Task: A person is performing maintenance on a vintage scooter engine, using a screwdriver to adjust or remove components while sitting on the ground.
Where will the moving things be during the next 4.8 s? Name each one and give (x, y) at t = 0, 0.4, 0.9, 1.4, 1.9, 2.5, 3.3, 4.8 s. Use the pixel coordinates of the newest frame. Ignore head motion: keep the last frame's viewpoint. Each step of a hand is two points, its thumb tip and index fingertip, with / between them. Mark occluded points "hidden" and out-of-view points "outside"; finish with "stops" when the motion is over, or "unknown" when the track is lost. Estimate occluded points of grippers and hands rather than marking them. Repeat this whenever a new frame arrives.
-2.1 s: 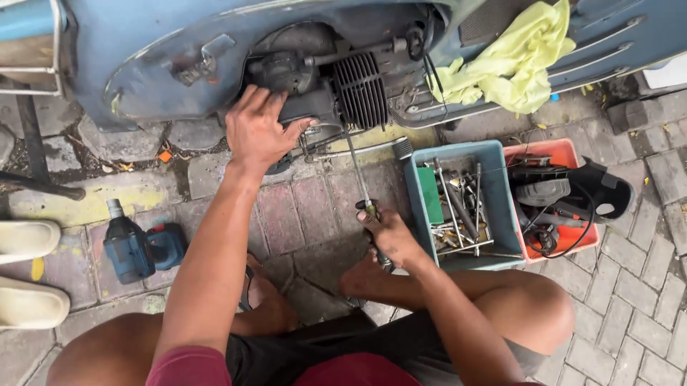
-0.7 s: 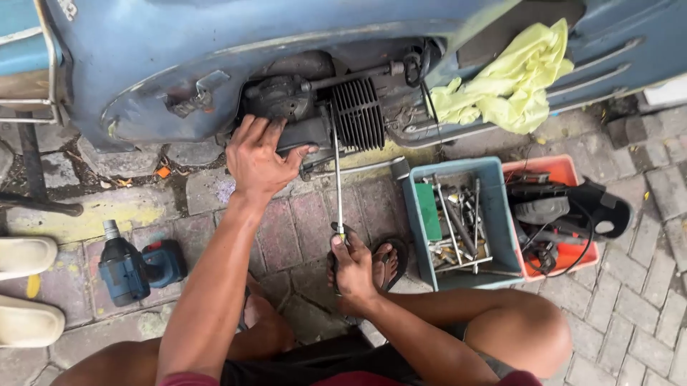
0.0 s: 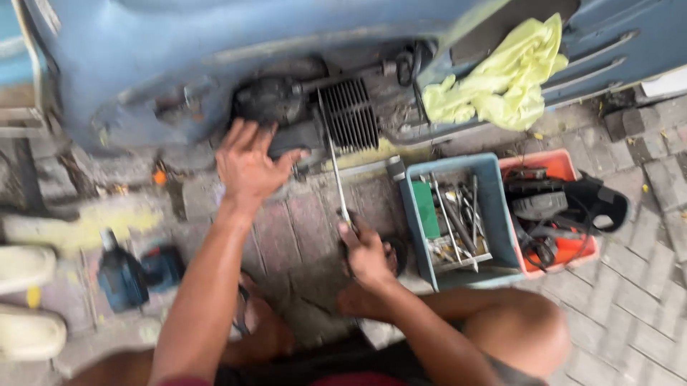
long screwdriver with black and green handle: (340, 195) (346, 198) (342, 195) (350, 234) (354, 214) (358, 234) (343, 214) (356, 246)
right hand: (345, 223)/(338, 224) (348, 232)/(345, 236) (354, 220)/(343, 243) (352, 260)/(349, 261) (350, 230)/(351, 236) (357, 262)/(364, 261) (340, 237)/(337, 234) (352, 279)/(357, 280)

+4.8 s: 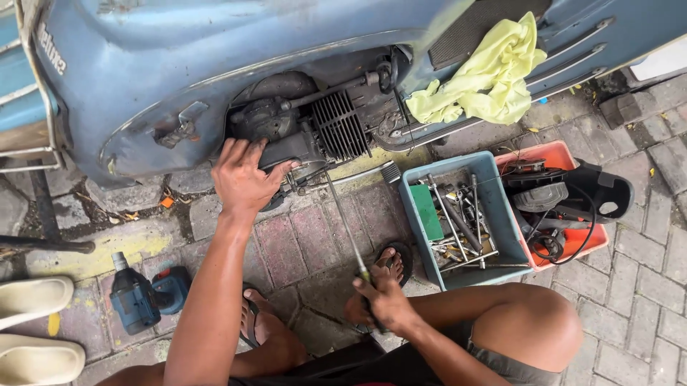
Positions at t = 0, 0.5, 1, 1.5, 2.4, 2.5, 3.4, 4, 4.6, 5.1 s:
long screwdriver with black and green handle: (354, 247) (479, 243) (527, 228) (507, 226) (478, 223) stops
metal T-handle socket wrench: (450, 223) (450, 223) (450, 223) (450, 223) (450, 218) (446, 218) (450, 252) (342, 255) (343, 234) (310, 269)
left hand: (296, 162)/(266, 142) (273, 157)/(262, 135) (231, 154)/(232, 140) (186, 164)/(188, 165) (182, 197)/(177, 194) (188, 204)/(183, 200) (288, 252)/(289, 254) (327, 232)/(329, 222) (334, 219)/(331, 212) (305, 250)/(304, 251)
right hand: (354, 281)/(359, 282) (496, 275)/(504, 250) (542, 258)/(548, 248) (461, 266)/(473, 269) (465, 257)/(467, 253) (461, 267)/(465, 257) (480, 288)/(481, 275) (354, 297)/(358, 303) (355, 281)/(361, 286) (325, 309)/(329, 307)

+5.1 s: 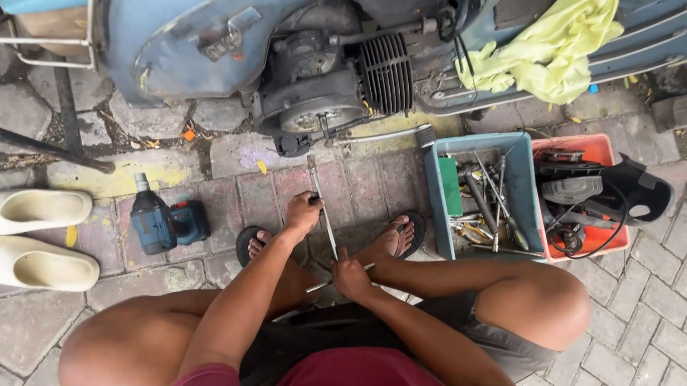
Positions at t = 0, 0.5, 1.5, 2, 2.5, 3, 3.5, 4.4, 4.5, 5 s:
metal T-handle socket wrench: (326, 222) (319, 211) (320, 212) (324, 212) (317, 202) stops
left hand: (324, 202)/(323, 203) (321, 201)/(318, 198) (328, 268)/(324, 271) (336, 256)/(331, 255) (319, 232)/(314, 236) (327, 212)/(316, 208) (325, 204)/(320, 207) stops
right hand: (334, 263)/(338, 262) (320, 251)/(324, 245) (333, 263)/(350, 265) (327, 274)/(335, 269) (325, 254)/(329, 252) (326, 247)/(328, 234) (316, 241)/(320, 236) (319, 252)/(326, 233) (322, 244)/(326, 235) (320, 245)/(331, 233)

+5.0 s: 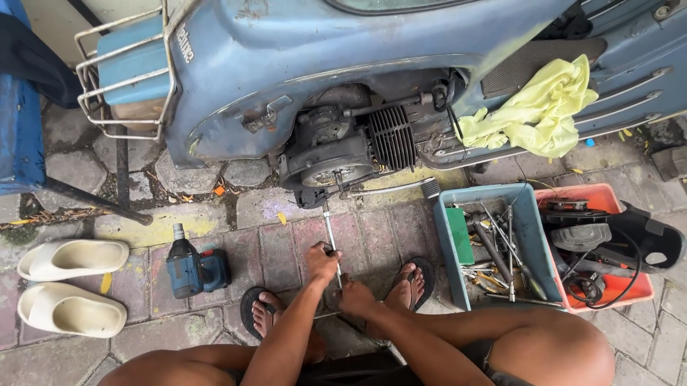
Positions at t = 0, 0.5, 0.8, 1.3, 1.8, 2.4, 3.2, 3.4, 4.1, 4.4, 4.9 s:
left hand: (341, 252)/(333, 252) (341, 251)/(340, 253) (338, 249)/(338, 252) (342, 251)/(340, 253) (342, 272)/(339, 267) (330, 312)/(326, 309) (351, 314)/(350, 320) (336, 305)/(348, 307) (355, 321)/(357, 316) (368, 328)/(369, 332) (340, 256)/(334, 255)
right hand: (335, 293)/(345, 282) (329, 294)/(344, 291) (333, 291)/(336, 291) (337, 293)/(339, 280) (341, 292)/(338, 284) (331, 289)/(341, 275) (333, 283)/(341, 270) (332, 283)/(337, 272) (332, 284)/(333, 276) (332, 285)/(343, 265) (346, 285)/(344, 280)

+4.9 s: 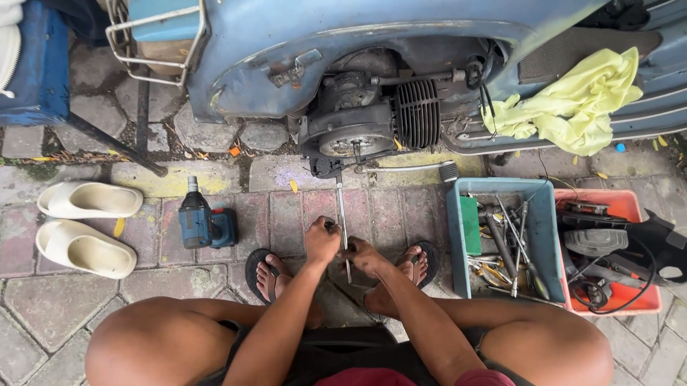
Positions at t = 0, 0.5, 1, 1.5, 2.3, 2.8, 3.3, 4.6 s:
metal T-handle socket wrench: (345, 234) (342, 235) (343, 232) (337, 231) (343, 246) (348, 263) (348, 280) (330, 243)
left hand: (345, 230)/(339, 229) (346, 224)/(338, 223) (346, 224)/(341, 224) (340, 220)/(341, 218) (343, 220)/(344, 219) (337, 247)/(335, 249) (334, 246)/(325, 246) (327, 227)/(319, 216)
right hand: (347, 261)/(346, 256) (334, 259)/(341, 256) (335, 253)/(340, 252) (336, 257)/(341, 250) (333, 264)/(344, 253) (338, 272)/(337, 284) (333, 286)/(336, 295) (331, 276)/(337, 264)

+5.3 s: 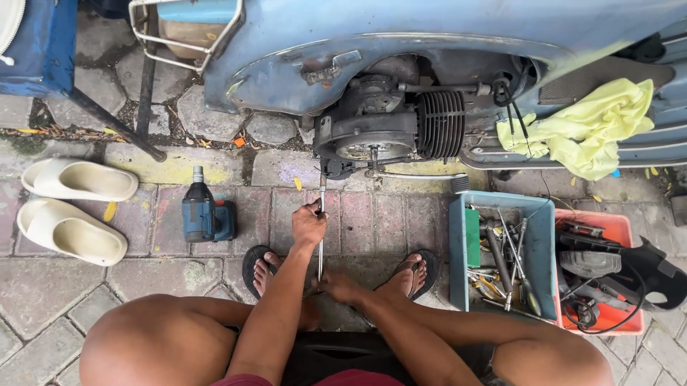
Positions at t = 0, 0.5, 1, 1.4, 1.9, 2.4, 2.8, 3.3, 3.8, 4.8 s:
left hand: (325, 218)/(320, 204) (340, 301)/(329, 302) (328, 275)/(335, 284) (305, 269)/(318, 271) (322, 296)/(336, 288) (328, 290)/(329, 288) (334, 309)/(335, 298) (327, 299)/(295, 300) (316, 293)/(309, 291) (317, 288)/(326, 288)
right hand: (305, 283)/(313, 277) (323, 299)/(336, 300) (332, 282)/(339, 283) (315, 247)/(322, 245) (318, 246)/(322, 243) (326, 250)/(325, 244) (321, 252)/(322, 245) (311, 252)/(323, 240) (319, 254)/(319, 240) (318, 256)/(317, 244)

